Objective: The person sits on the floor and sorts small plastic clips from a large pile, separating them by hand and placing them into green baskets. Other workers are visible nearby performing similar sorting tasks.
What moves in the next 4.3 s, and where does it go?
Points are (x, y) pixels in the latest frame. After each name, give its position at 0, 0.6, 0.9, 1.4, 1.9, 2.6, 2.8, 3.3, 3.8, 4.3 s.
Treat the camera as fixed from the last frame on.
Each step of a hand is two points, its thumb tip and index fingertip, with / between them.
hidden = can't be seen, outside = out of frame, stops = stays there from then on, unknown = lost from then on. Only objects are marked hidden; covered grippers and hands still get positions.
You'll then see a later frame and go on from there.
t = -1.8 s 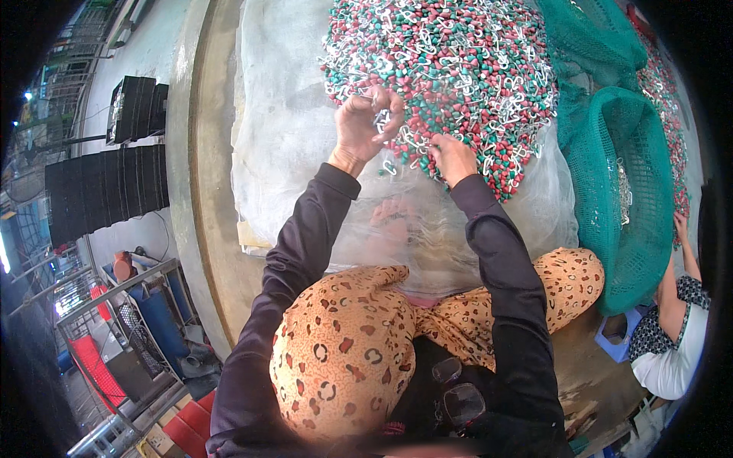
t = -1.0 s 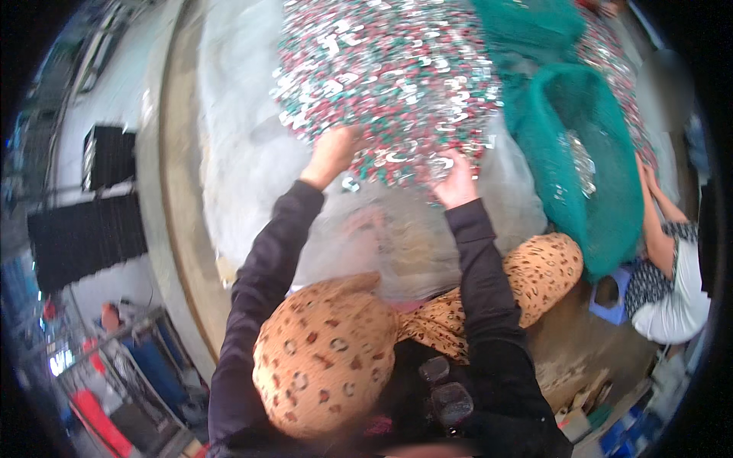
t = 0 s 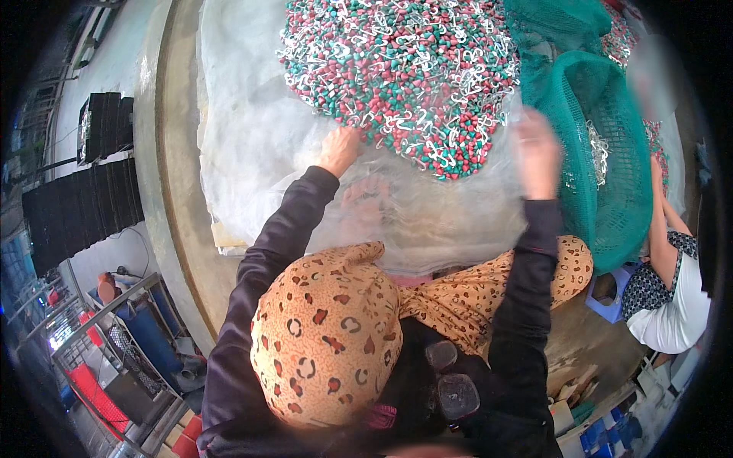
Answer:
second handful of white plastic clips: hidden hidden hidden (451, 137) (361, 102) (368, 106) (370, 107) stops
left hand: (365, 149)/(349, 141) (361, 92)/(375, 106) (374, 104)/(376, 111) (379, 106)/(369, 106) (355, 87)/(356, 91) (379, 112)/(374, 115) (369, 102)/(381, 97) (402, 129)/(398, 119) (392, 113)/(380, 111) (369, 91)/(385, 97)
right hand: (517, 131)/(521, 121) (435, 94)/(431, 90) (443, 114)/(441, 103) (451, 114)/(442, 118) (410, 123)/(414, 127) (430, 124)/(430, 126) (426, 125)/(428, 129) (436, 118)/(429, 114) (440, 126)/(438, 118) (462, 115)/(457, 108)

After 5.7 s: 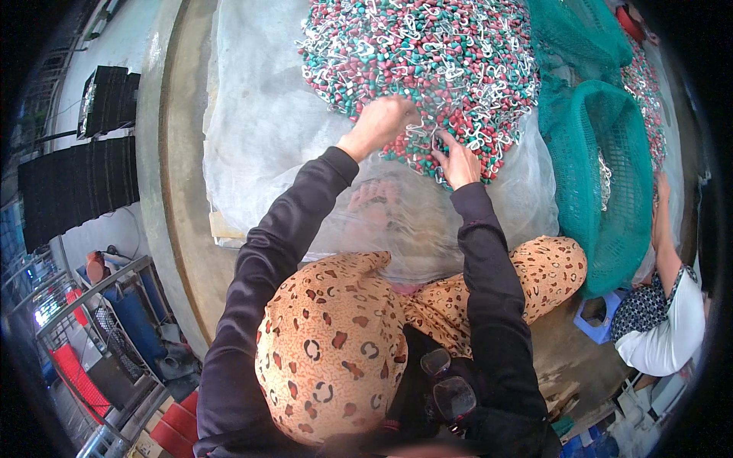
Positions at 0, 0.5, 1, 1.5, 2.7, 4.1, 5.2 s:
left hand: (413, 122)/(412, 118) (415, 107)/(417, 117) (398, 94)/(393, 113) (415, 167)/(416, 162) (414, 148)/(414, 144) (442, 120)/(434, 115) (430, 127)/(420, 116)
right hand: (437, 151)/(443, 138) (497, 131)/(491, 140) (420, 151)/(421, 140) (449, 170)/(455, 162) (480, 144)/(488, 150) (463, 150)/(468, 144) (523, 162)/(498, 138)

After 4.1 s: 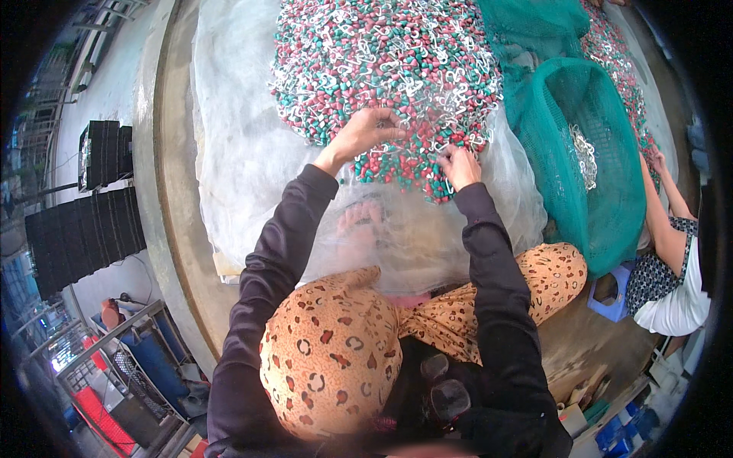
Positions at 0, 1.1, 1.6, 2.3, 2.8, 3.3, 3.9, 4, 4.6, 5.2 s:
second handful of white plastic clips: hidden (464, 167) (536, 140) hidden hidden hidden hidden hidden hidden hidden
left hand: (407, 135)/(400, 132) (402, 143)/(391, 134) (444, 111)/(454, 82) (310, 124)/(312, 104) (384, 157)/(389, 148) (387, 115)/(390, 113) (417, 167)/(418, 167) (424, 180)/(425, 178) (398, 132)/(388, 130) (421, 142)/(423, 132)
right hand: (439, 159)/(443, 152) (495, 158)/(465, 140) (555, 132)/(554, 122) (560, 146)/(559, 142) (585, 123)/(586, 114) (445, 175)/(463, 148) (437, 149)/(435, 140) (440, 147)/(438, 139) (456, 149)/(453, 131) (442, 136)/(443, 131)

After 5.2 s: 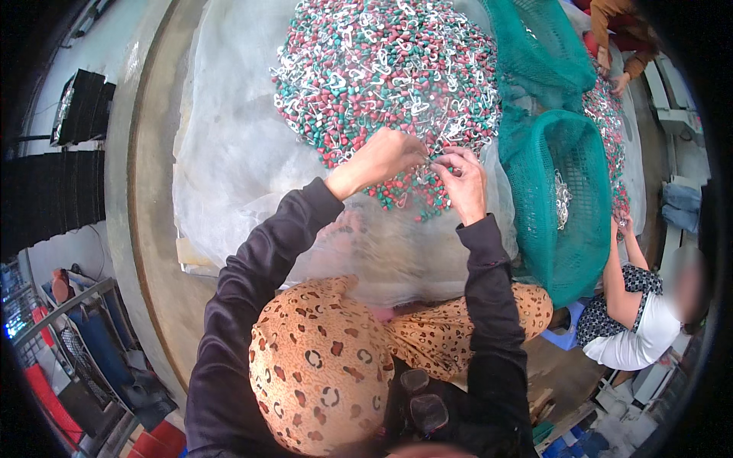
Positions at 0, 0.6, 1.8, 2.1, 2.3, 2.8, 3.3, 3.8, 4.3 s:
tangled white plastic clips: (433, 161) (441, 141) (449, 150) (448, 147) (450, 147) (448, 164) (437, 161) (444, 163) (445, 157)
left hand: (421, 164)/(423, 155) (417, 154)/(419, 139) (440, 162)/(437, 151) (435, 160)/(435, 151) (435, 161)/(437, 151) (428, 181)/(445, 168) (426, 174)/(426, 157) (427, 172)/(428, 160) (429, 167)/(425, 161)
right hand: (439, 162)/(441, 157) (450, 150)/(448, 128) (461, 148)/(459, 141) (455, 151)/(454, 145) (458, 155)/(454, 142) (460, 169)/(451, 159) (443, 165)/(442, 159) (461, 165)/(461, 161) (448, 164)/(447, 155)

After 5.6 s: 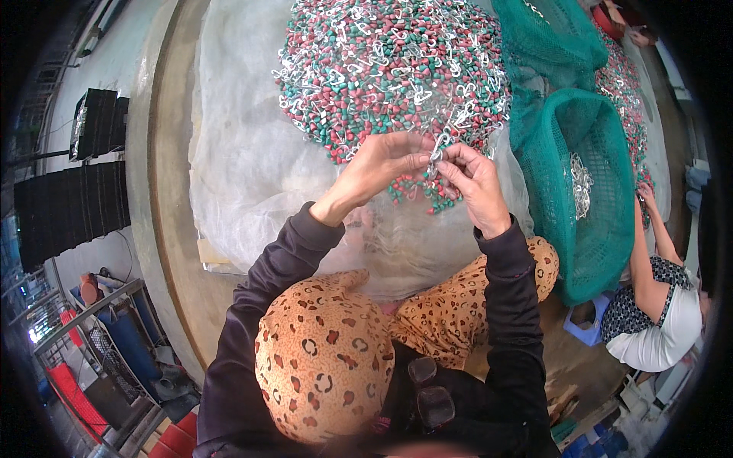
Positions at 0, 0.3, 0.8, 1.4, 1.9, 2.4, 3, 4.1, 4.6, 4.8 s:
tangled white plastic clips: (436, 153) (440, 151) (446, 147) (415, 168) (431, 164) (427, 184) (430, 199) (418, 203) (436, 200) (431, 189)
left hand: (428, 156)/(432, 152) (434, 161)/(432, 167) (437, 159)/(436, 163) (415, 169)/(422, 168) (426, 176)/(426, 180) (418, 173)/(424, 163) (419, 190)/(419, 185) (397, 181)/(396, 185) (421, 217)/(417, 211) (411, 199)/(411, 195)
right hand: (440, 165)/(437, 161) (444, 158)/(441, 153) (450, 157)/(444, 153) (419, 178)/(415, 175) (441, 176)/(434, 175) (431, 190)/(422, 189) (437, 193)/(431, 199) (429, 194)/(426, 207) (450, 192)/(440, 203) (448, 189)/(433, 179)

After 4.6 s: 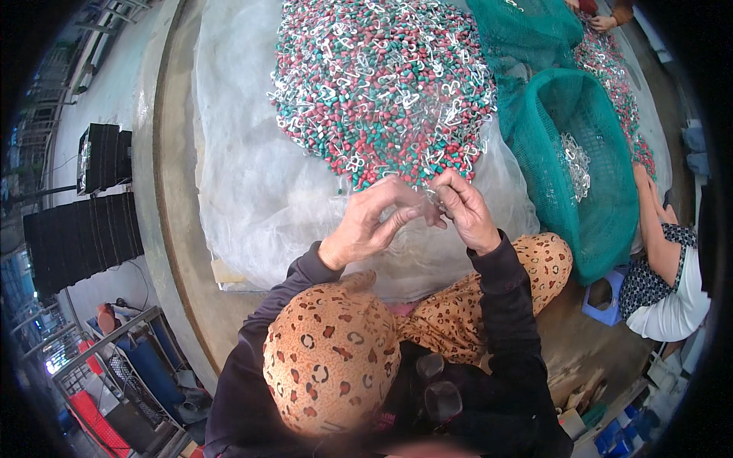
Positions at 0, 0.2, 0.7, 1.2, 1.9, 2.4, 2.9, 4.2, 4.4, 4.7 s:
tangled white plastic clips: (431, 192) (425, 184) (417, 185) (427, 186) (428, 193) (436, 188) (441, 195) (452, 175) (440, 185) (430, 182)
left hand: (418, 210)/(414, 205) (407, 195)/(407, 192) (397, 174)/(405, 176) (418, 199)/(417, 197) (412, 193)/(411, 216) (424, 198)/(424, 222) (432, 208)/(432, 231) (441, 211)/(434, 203) (432, 220)/(424, 215) (416, 195)/(405, 203)
right hand: (443, 184)/(436, 196) (441, 181)/(426, 174) (432, 189)/(424, 168) (436, 185)/(432, 172) (436, 189)/(433, 186) (445, 176)/(437, 183) (448, 178)/(441, 187) (454, 170)/(455, 161) (444, 177)/(446, 165) (435, 177)/(435, 165)

